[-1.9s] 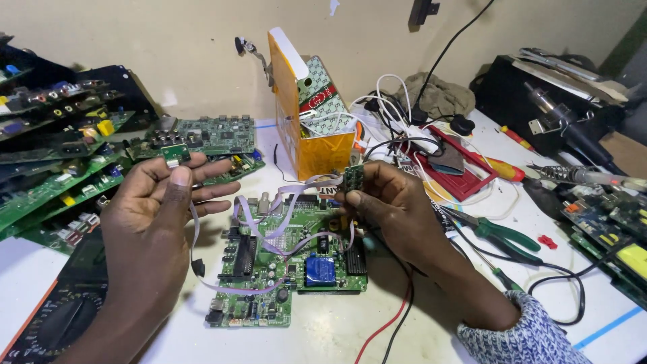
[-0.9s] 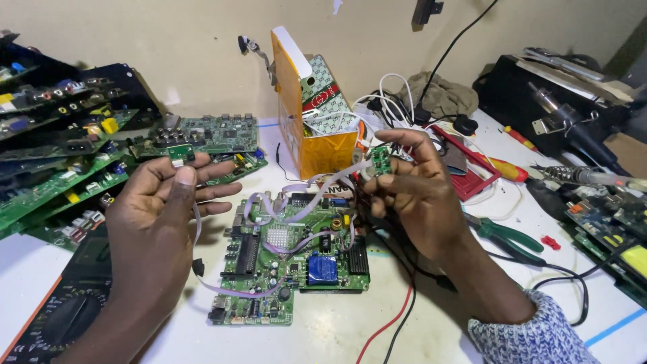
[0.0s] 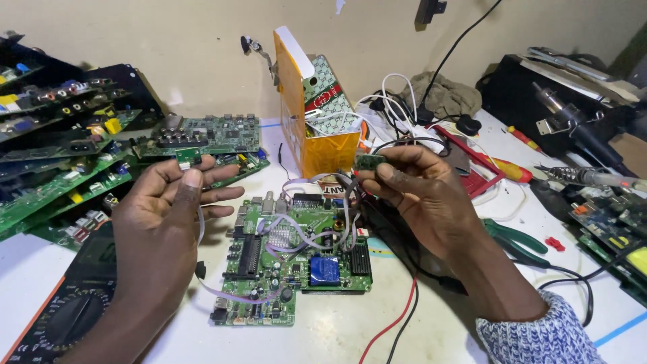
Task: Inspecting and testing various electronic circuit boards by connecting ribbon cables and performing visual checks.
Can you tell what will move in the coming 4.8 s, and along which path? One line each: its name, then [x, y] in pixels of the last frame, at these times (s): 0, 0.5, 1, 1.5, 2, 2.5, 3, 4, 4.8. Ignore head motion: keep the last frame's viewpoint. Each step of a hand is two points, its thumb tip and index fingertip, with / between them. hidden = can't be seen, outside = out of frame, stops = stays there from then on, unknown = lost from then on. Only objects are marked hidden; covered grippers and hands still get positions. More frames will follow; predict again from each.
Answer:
green mainboard with blue transformer: [292, 257] [292, 257] [292, 257] [306, 222] [307, 223] [305, 223] [311, 252] [304, 224] [297, 217]
small green sensor board with white connector: [189, 157] [193, 158] [283, 229] hidden hidden hidden [291, 222] [339, 283] [335, 275]
small green button board: [370, 162] [356, 176] hidden hidden hidden hidden hidden hidden hidden
pale purple ribbon cable: [298, 231] [295, 236] [292, 281] [276, 221] [278, 220] [279, 220] [268, 266] [274, 200] [287, 185]
left hand: [196, 172]/[210, 164] [209, 174]/[215, 174] [311, 246]/[304, 224] [334, 280]/[342, 243] [327, 274]/[343, 257] [324, 281]/[340, 254] [294, 228]/[292, 232] [301, 283]/[329, 257] [293, 276]/[335, 215]
right hand: [384, 172]/[384, 152] [374, 182]/[369, 165] [371, 220]/[371, 215] [368, 234]/[369, 230] [369, 235]/[372, 235] [389, 228]/[390, 227] [387, 232]/[385, 230] [335, 205]/[340, 195] [338, 193]/[342, 190]

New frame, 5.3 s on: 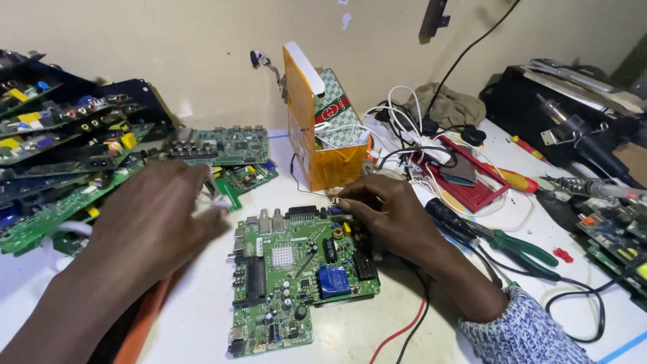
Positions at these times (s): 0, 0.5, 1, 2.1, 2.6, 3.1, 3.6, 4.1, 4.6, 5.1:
green mainboard with blue transformer: [298, 275] [300, 276] [297, 265] outside outside outside [618, 220] stops
pale purple ribbon cable: [71, 233] [179, 285] [219, 240] [279, 247] [266, 244] [257, 241] [274, 256] [269, 260] stops
left hand: [211, 223]/[201, 183] [235, 228]/[207, 225] [227, 190]/[216, 215] [230, 212]/[215, 225] unknown
right hand: [340, 204]/[338, 198] [295, 212]/[306, 217] [311, 201]/[321, 200] outside outside outside outside [377, 176]/[375, 170] [335, 228]/[331, 219] [327, 232]/[325, 227]

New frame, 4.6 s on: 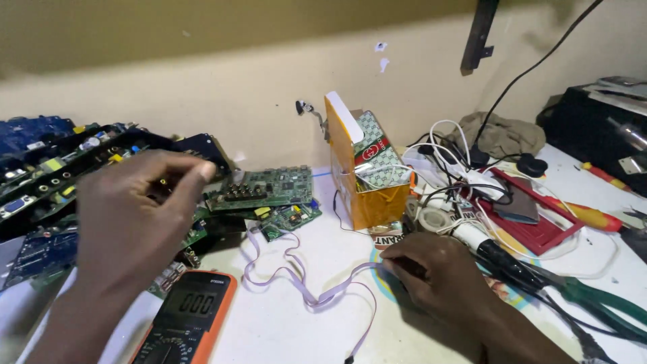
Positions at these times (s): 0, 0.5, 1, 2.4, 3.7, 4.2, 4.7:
green board with RCA jacks and silver tuner: [261, 189] [282, 186] [283, 191] [365, 239] hidden hidden hidden
green mainboard with yellow transformer: [281, 217] [281, 217] [281, 217] [281, 217] [281, 217] [281, 217] [305, 231]
left hand: [206, 167]/[205, 163] [265, 223]/[270, 189] [267, 208]/[282, 191] [300, 288]/[302, 254] unknown
right hand: [386, 265]/[382, 255] [378, 268]/[375, 262] [379, 268]/[378, 263] [419, 249]/[424, 225] [379, 271]/[367, 273] [371, 283]/[373, 300] [379, 269]/[374, 267]

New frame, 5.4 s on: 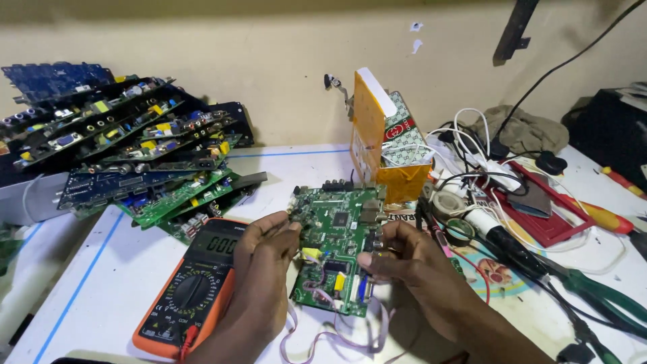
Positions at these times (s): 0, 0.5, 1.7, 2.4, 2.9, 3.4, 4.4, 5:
green mainboard with yellow transformer: [336, 243] [409, 181] [403, 244] [381, 240] [380, 242] [378, 243] [361, 236] [361, 236]
left hand: [295, 229]/[284, 215] [320, 259]/[313, 222] unknown
right hand: [359, 259]/[382, 242] [477, 197]/[474, 172] [482, 206]/[472, 184] [473, 195]/[443, 186] [467, 194]/[433, 186] [475, 209]/[442, 202] [483, 181]/[415, 194] [463, 189]/[417, 200]

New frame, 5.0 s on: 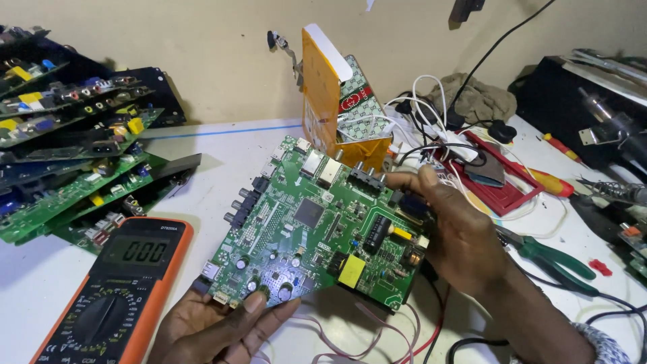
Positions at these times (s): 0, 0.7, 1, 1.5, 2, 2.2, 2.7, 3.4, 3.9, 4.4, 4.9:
pale purple ribbon cable: [364, 334] [364, 334] [364, 334] [368, 311] [248, 329] [313, 285] [341, 327] [421, 267] [410, 276] [381, 281] [397, 278]
green mainboard with yellow transformer: [318, 231] [258, 223] [189, 200] [220, 218] [139, 181] [149, 182] [219, 214] [265, 245] [295, 277] [301, 279] [302, 282]
left hand: [247, 299]/[214, 300] [286, 287]/[285, 301] [222, 263]/[193, 266] [242, 267]/[214, 230] [179, 241]/[131, 226] [168, 242]/[123, 203] [212, 254]/[180, 222] [243, 280]/[192, 250] [266, 275]/[248, 245] [263, 273]/[253, 244] [250, 272]/[257, 246]
right hand: [429, 168]/[379, 182] [356, 226]/[350, 198] [368, 223]/[357, 212] [427, 241]/[386, 242] outside/[266, 327] [351, 285]/[336, 292] [315, 240]/[303, 204] [366, 218]/[364, 197] [365, 232]/[364, 211] [350, 240]/[358, 216] [356, 233]/[351, 219]

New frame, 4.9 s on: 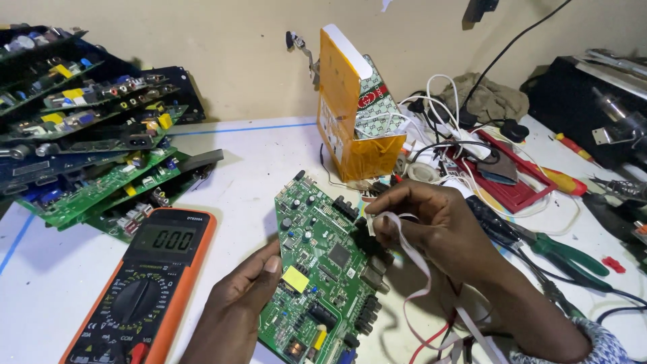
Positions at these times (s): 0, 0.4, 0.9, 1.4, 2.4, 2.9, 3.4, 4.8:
pale purple ribbon cable: [420, 268] [439, 266] [409, 290] [379, 304] [372, 310] [389, 296] [386, 298] [389, 251]
green mainboard with yellow transformer: [323, 273] [316, 262] [284, 230] [266, 224] [262, 222] [270, 219] [260, 211] [227, 279]
left hand: [276, 261]/[279, 238] [281, 265]/[269, 235] [278, 264]/[239, 250] [281, 270]/[225, 252] [282, 270]/[241, 244] [287, 274]/[243, 233] [276, 262]/[237, 216] [201, 232]/[215, 215]
right hand: [377, 226]/[372, 213] [385, 225]/[379, 213] [367, 260]/[361, 248] [353, 266]/[344, 253] [345, 270]/[342, 259] [346, 258]/[353, 246] [347, 270]/[356, 248] [438, 292]/[439, 248]

